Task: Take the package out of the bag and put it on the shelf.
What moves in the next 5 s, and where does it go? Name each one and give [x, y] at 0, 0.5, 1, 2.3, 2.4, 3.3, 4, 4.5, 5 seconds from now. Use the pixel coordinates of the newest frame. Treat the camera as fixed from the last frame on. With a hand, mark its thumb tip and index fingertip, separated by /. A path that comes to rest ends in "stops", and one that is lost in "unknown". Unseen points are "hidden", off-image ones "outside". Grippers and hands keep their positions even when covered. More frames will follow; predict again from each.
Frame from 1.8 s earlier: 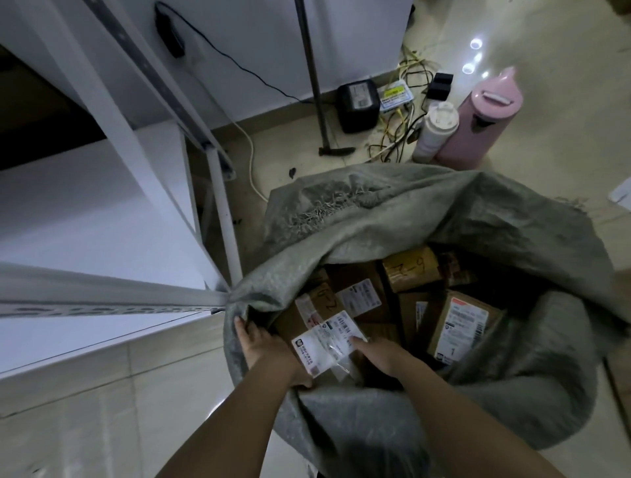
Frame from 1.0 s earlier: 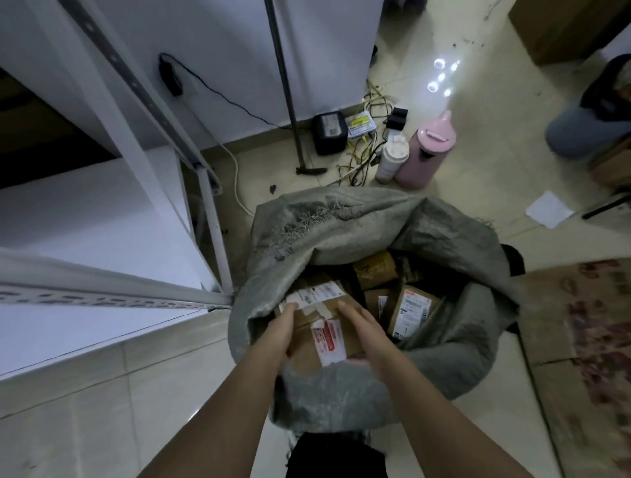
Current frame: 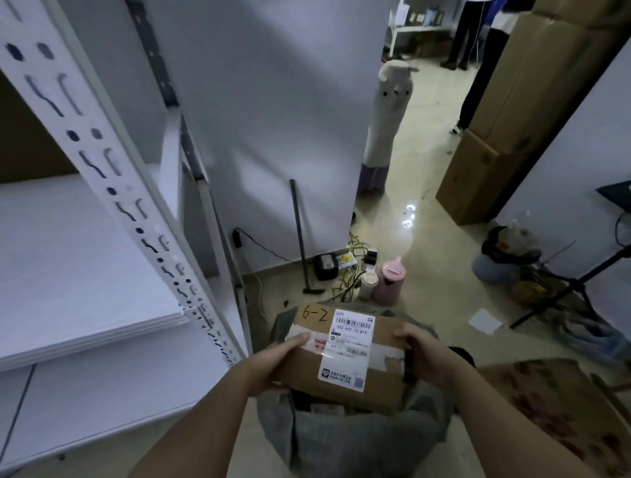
wide cardboard box marked 6-2 with white tape: [343, 357] [329, 358] [219, 398] outside outside outside outside outside outside
left hand: [311, 336]/[299, 349] [288, 353]/[300, 370] [77, 445]/[152, 434] unknown
right hand: [387, 335]/[379, 332] [375, 323]/[370, 322] [262, 359]/[271, 349] outside outside outside outside outside outside

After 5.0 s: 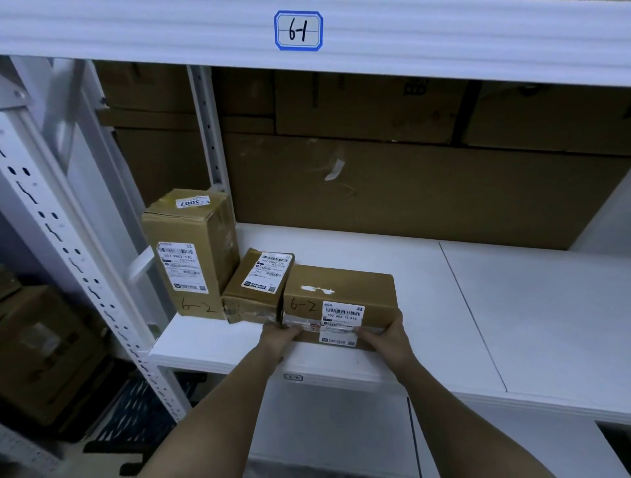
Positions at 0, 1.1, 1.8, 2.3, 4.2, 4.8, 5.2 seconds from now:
wide cardboard box marked 6-2 with white tape: [340, 304] [337, 305] [324, 305] [324, 305] hidden hidden hidden
left hand: [300, 323]/[291, 325] [303, 328]/[282, 330] [402, 397]/[405, 406] outside outside outside outside
right hand: [354, 331]/[378, 305] [351, 340]/[378, 314] [482, 419]/[490, 431] outside outside outside outside

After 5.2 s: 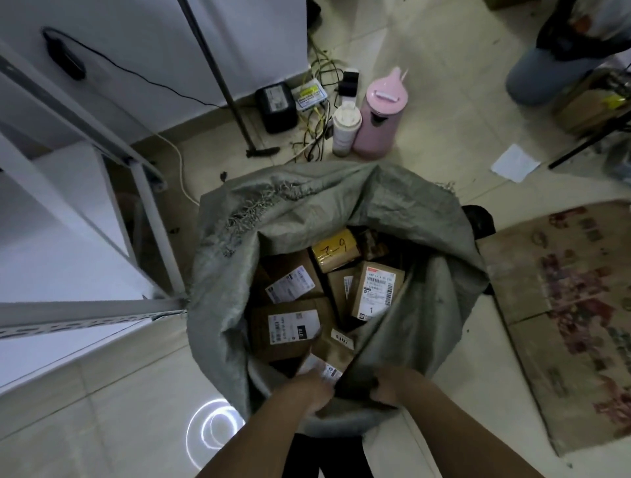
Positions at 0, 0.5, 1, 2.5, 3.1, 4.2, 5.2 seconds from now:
small cardboard box marked 6-1: [327, 357] [323, 362] [330, 331] hidden hidden hidden hidden
left hand: [329, 376]/[316, 371] [305, 358]/[293, 353] [312, 343]/[306, 348] unknown
right hand: [369, 385]/[374, 373] [319, 364]/[336, 315] [328, 350]/[361, 299] unknown

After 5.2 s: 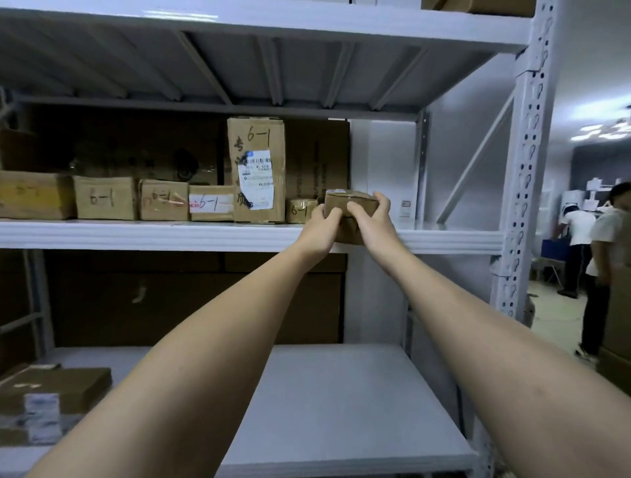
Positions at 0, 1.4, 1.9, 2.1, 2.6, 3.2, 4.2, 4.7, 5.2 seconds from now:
small cardboard box marked 6-1: [349, 215] [336, 208] [334, 208] [336, 209] [333, 205] stops
left hand: [342, 209]/[334, 209] [313, 209]/[316, 213] [313, 208]/[317, 212] [315, 206]/[318, 205] [369, 219]/[364, 218] [571, 380]/[555, 369] outside outside outside
right hand: [351, 202]/[372, 190] [339, 200]/[346, 191] [340, 200]/[346, 184] [350, 195]/[359, 185] [403, 223]/[402, 228] [611, 381]/[608, 382] outside outside outside

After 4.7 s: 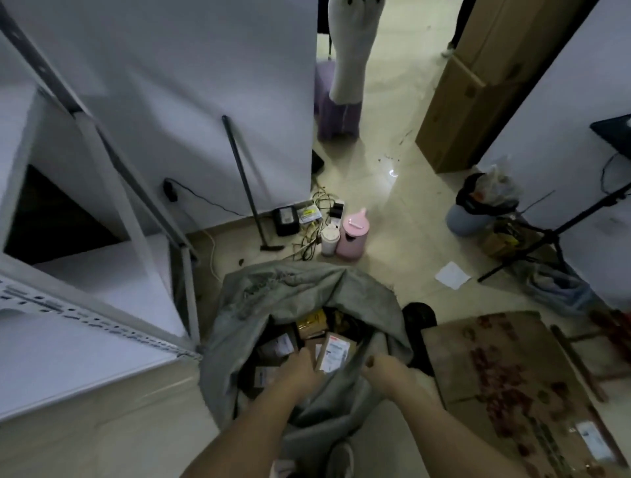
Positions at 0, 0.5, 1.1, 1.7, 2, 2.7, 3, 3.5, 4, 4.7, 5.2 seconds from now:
small cardboard box marked 6-2 with red-cornered label: [335, 353] [337, 350] [332, 352] [329, 335] [320, 333] [319, 308] [333, 296] [304, 296] [94, 430] hidden hidden
left hand: [329, 367]/[313, 361] [338, 357]/[327, 348] [330, 351]/[329, 350] [302, 333]/[307, 343] [290, 294]/[305, 327] [292, 295]/[302, 294] [295, 279]/[298, 280] [236, 297]/[274, 302] outside unknown
right hand: [362, 364]/[364, 373] [344, 347]/[355, 332] [339, 347]/[345, 349] [348, 326]/[343, 331] [346, 328]/[342, 322] [357, 304]/[344, 304] [349, 293]/[363, 279] [310, 302]/[340, 273] outside/[130, 402] unknown

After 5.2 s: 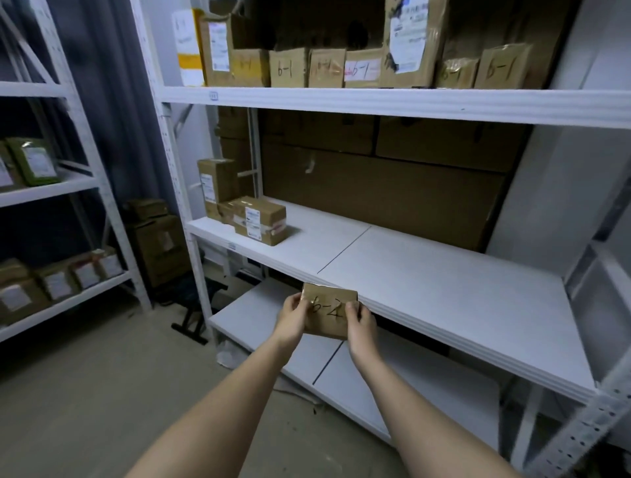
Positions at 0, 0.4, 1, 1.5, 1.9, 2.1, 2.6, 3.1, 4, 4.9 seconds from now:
small cardboard box marked 6-2 with red-cornered label: [328, 310] [301, 259] [277, 237] [275, 236] [281, 234] [284, 232] [289, 229] stops
left hand: [310, 294]/[309, 294] [286, 245]/[286, 244] [262, 229]/[267, 226] [260, 237]/[266, 234] [265, 241]/[265, 240] [268, 240]/[268, 239] [271, 240]/[271, 241] [271, 242]/[272, 243] [269, 238]/[267, 240] [331, 299]/[324, 300]
right hand: [347, 301]/[343, 303] [316, 250]/[315, 252] [286, 238]/[293, 234] [276, 246]/[292, 236] [281, 248]/[292, 232] [285, 247]/[295, 231] [290, 240]/[300, 227] [293, 239]/[303, 226] [293, 243]/[297, 243] [357, 325]/[351, 330]

